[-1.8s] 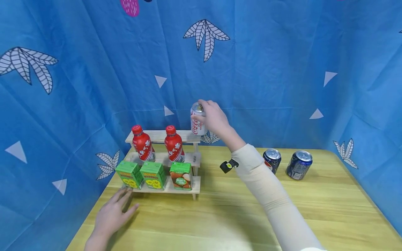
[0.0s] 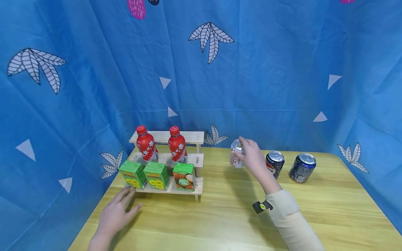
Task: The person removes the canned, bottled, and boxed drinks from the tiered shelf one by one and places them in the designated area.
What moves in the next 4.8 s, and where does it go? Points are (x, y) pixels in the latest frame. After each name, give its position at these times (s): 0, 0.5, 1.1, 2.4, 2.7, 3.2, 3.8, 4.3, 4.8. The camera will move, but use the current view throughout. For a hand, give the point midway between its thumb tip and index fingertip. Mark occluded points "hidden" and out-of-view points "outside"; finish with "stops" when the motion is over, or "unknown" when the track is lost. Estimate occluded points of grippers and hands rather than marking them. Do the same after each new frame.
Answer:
silver Diet Coke can: (237, 154) (240, 161) (241, 162) stops
right hand: (236, 144) (240, 149) (241, 152) (242, 152) (239, 151) (223, 153) (201, 149) (187, 146) (178, 142)

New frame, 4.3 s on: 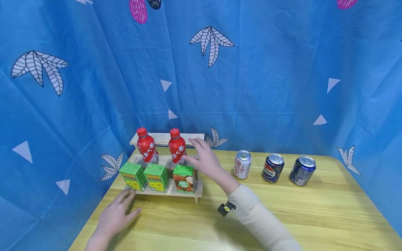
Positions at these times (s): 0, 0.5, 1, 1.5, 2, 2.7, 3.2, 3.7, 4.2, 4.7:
red drink bottle: (178, 148) (178, 148) (177, 148) (179, 147) (185, 148) (202, 151) (214, 156) (227, 162) (240, 169) (255, 176)
right hand: (187, 148) (178, 144) (176, 143) (177, 144) (183, 144) (200, 147) (213, 152) (225, 159) (238, 164) (254, 172)

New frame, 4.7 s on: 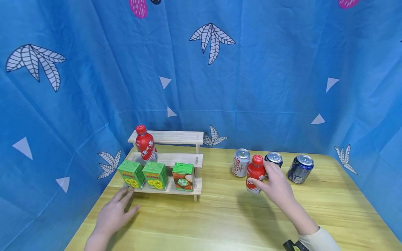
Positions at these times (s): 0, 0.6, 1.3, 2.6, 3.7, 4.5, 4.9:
red drink bottle: (255, 174) (277, 183) (293, 185) (296, 183) stops
right hand: (254, 171) (275, 178) (292, 178) (295, 177) (303, 173) (283, 157) (262, 153)

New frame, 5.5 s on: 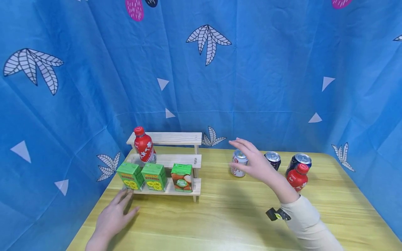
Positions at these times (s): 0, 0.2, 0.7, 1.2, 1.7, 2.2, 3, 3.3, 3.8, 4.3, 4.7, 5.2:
red drink bottle: (144, 146) (144, 146) (144, 146) (144, 146) (144, 146) (144, 146) (144, 146) (144, 146) (144, 146) (146, 146) (151, 145) (156, 145)
right hand: (230, 154) (220, 153) (198, 154) (178, 155) (162, 152) (155, 145) (146, 142) (144, 143) (144, 144) (146, 144) (150, 143) (156, 143)

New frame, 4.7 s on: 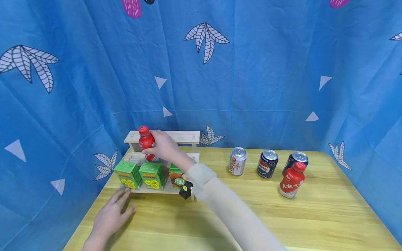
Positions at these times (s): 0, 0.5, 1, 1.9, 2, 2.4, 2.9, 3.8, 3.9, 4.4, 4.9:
red drink bottle: (148, 144) (154, 144) (165, 143) (186, 145) (188, 145) (198, 148) (210, 153) (227, 161) (229, 162) (237, 168) (247, 171)
right hand: (147, 142) (153, 142) (164, 141) (184, 142) (186, 142) (197, 145) (209, 149) (225, 158) (227, 159) (235, 165) (245, 169)

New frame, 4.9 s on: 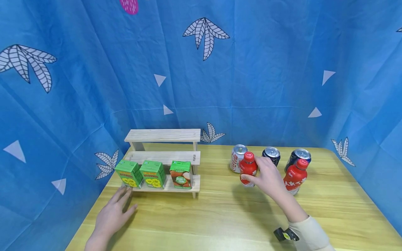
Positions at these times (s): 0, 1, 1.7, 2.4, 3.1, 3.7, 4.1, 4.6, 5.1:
red drink bottle: (248, 169) (258, 176) stops
right hand: (247, 167) (257, 171) (257, 172) (259, 171) (259, 163) (246, 158) (230, 155) (210, 157) (193, 163)

